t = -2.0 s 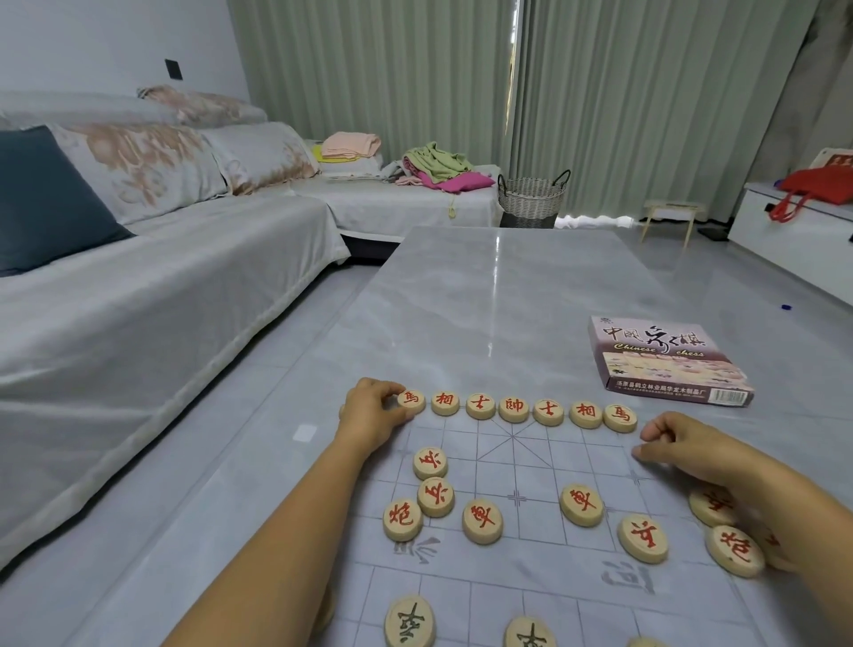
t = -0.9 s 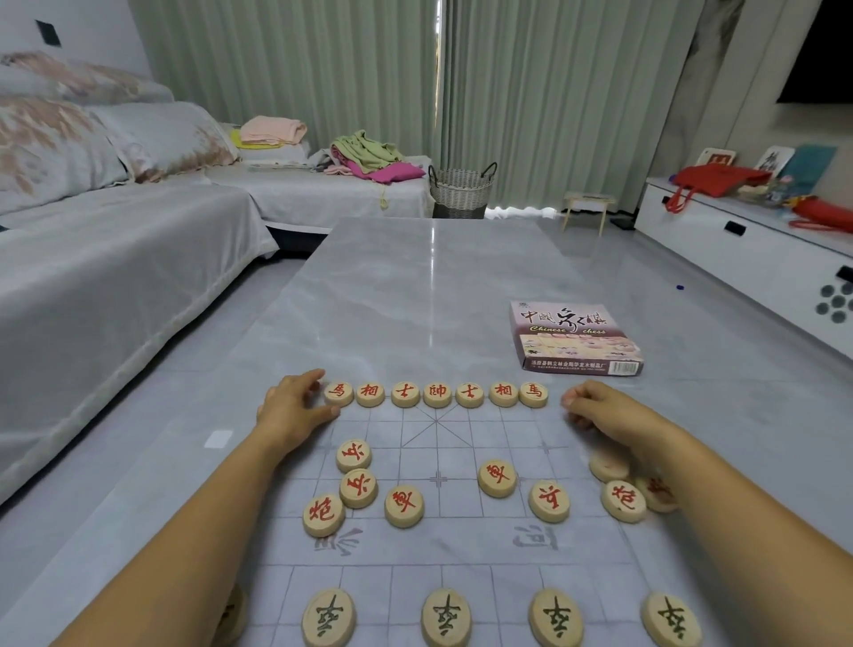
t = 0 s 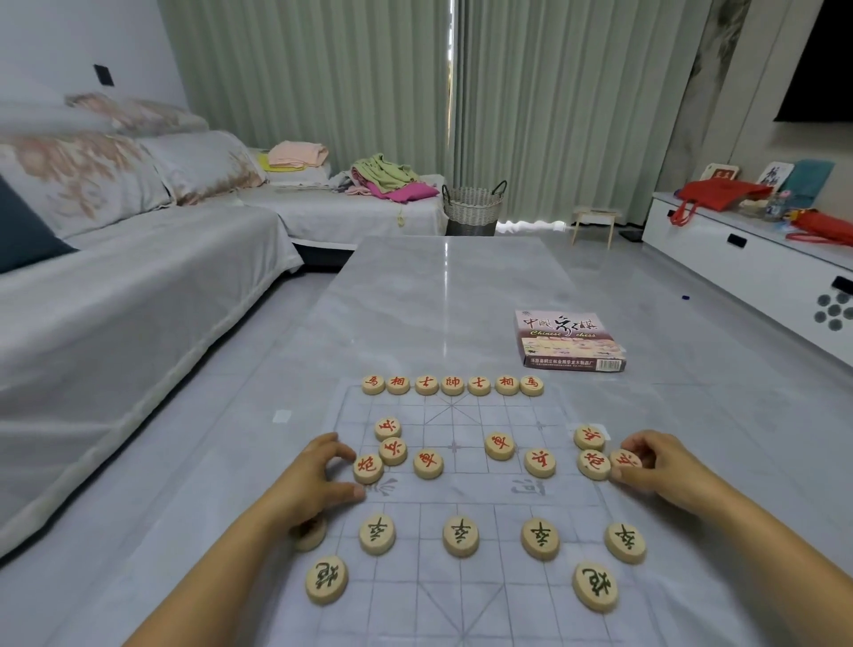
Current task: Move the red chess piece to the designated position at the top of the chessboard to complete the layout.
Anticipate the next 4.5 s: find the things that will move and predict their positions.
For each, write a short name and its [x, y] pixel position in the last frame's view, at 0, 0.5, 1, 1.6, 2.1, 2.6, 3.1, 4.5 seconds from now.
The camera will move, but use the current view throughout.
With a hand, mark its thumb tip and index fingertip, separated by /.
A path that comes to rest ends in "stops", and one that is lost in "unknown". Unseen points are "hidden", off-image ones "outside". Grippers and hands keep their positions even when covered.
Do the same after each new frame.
red chariot chess piece: [428, 463] [425, 463] [575, 396] [559, 386] stops
red chariot chess piece: [500, 446] [500, 446] [500, 446] [500, 446] [506, 444] [345, 392] [344, 388] hidden
left hand: [367, 490]/[362, 456] [374, 475]/[367, 446] [375, 475]/[369, 445] [378, 459]/[360, 418] [514, 453]/[508, 415] [352, 393]/[344, 369] [353, 391]/[340, 381] [382, 386]/[371, 362]
right hand: [606, 473]/[618, 453] [424, 463]/[425, 430] [565, 399]/[581, 396] [550, 387]/[566, 383] [546, 395]/[564, 374] [545, 394]/[559, 373] stops

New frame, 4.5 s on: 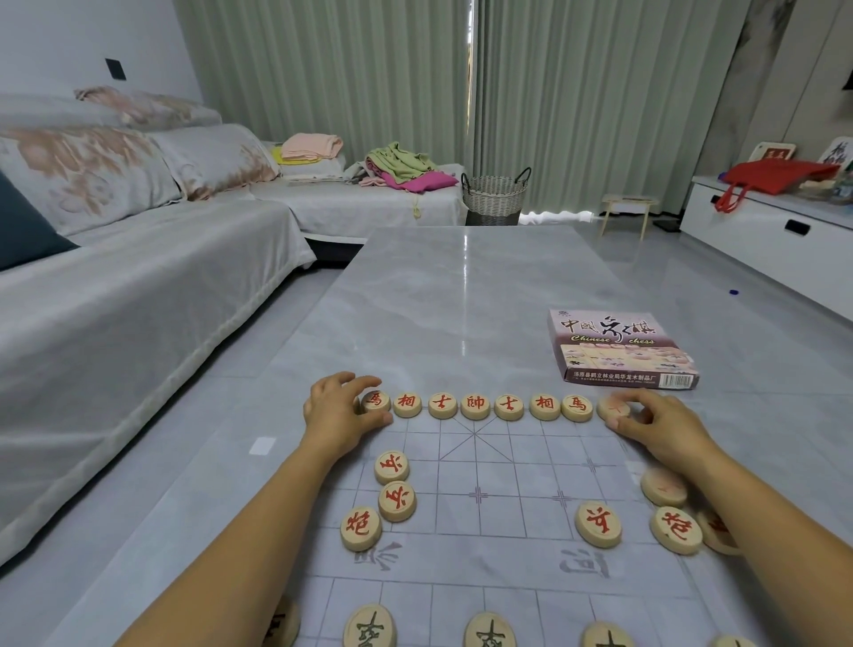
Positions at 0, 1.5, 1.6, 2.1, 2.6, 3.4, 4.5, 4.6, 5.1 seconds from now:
red cannon chess piece: [360, 527] [363, 522] [361, 525] [360, 526] [363, 526] [368, 454] stops
red cannon chess piece: [676, 530] [676, 530] [670, 531] [599, 462] [598, 461] stops
red soldier chess piece: [391, 467] [391, 467] [391, 467] [391, 467] [391, 467] [391, 467] [391, 467] [391, 467] [441, 485]
left hand: [390, 407]/[377, 375] [386, 543]/[396, 485] [376, 553]/[383, 489] [362, 559]/[376, 499] [365, 566]/[378, 497] [378, 459]/[367, 427] [316, 513]/[305, 471] [317, 525]/[307, 483] [338, 522]/[326, 482]
right hand: [603, 417]/[609, 395] [685, 533]/[685, 508] [660, 533]/[673, 505] [590, 465]/[583, 430] [589, 466]/[593, 450] [586, 469]/[583, 442] [562, 444]/[553, 403] [495, 462]/[474, 426] [432, 496]/[434, 458]

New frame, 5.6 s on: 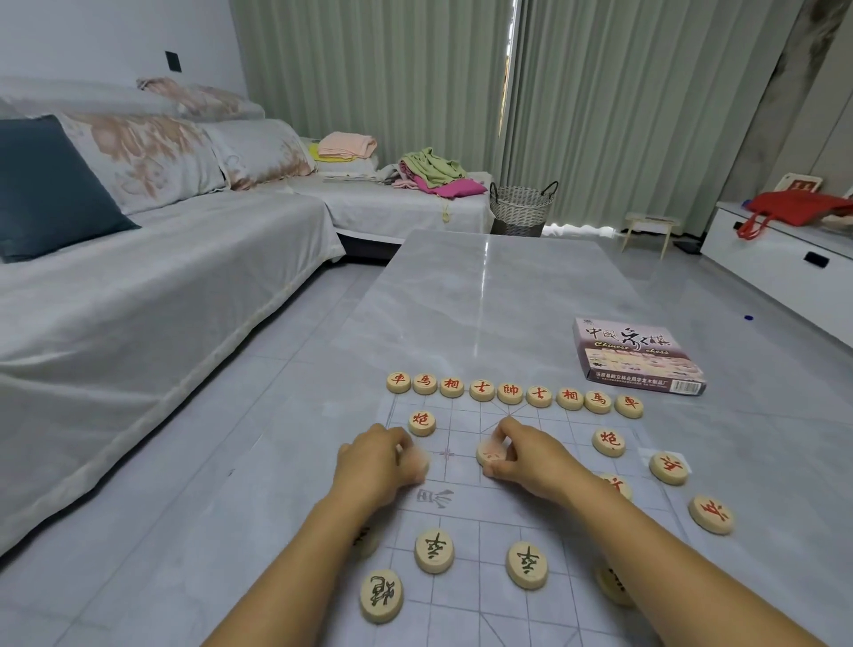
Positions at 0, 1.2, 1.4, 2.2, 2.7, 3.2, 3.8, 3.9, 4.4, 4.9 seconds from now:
red soldier chess piece: [490, 454] [446, 449] stops
red soldier chess piece: [414, 463] [374, 440] stops
red soldier chess piece: [617, 488] [617, 488] [617, 488] [573, 477] [548, 471] [528, 465] [515, 460] stops
red soldier chess piece: [710, 514] [710, 514] [710, 514] [710, 514] [710, 514] [710, 514] [710, 514] [710, 514] [710, 514] [677, 514]
left hand: [424, 460]/[413, 438] [377, 446]/[377, 417] [377, 447]/[379, 419] [375, 462]/[360, 415] [353, 457]/[345, 426] [352, 456]/[349, 432] stops
right hand: [479, 463]/[490, 440] [435, 458]/[449, 433] [436, 457]/[449, 432] [585, 479]/[584, 439] [524, 475]/[548, 450] [509, 475]/[536, 446] [499, 458]/[530, 448] [499, 458]/[529, 448] [538, 446]/[554, 429] [661, 515]/[672, 497]

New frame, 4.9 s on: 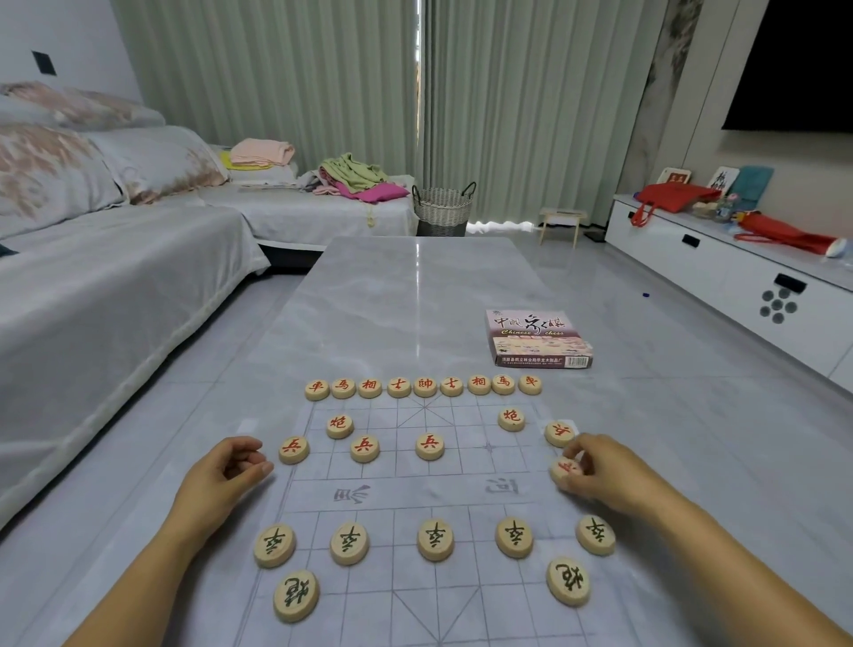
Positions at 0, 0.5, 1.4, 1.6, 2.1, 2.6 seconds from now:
red soldier chess piece: [565, 471] [493, 448] stops
right hand: [551, 474]/[561, 457] [482, 448]/[493, 429] [558, 440]/[557, 413] [550, 444]/[561, 428] [539, 449]/[563, 436] [541, 447]/[550, 428]

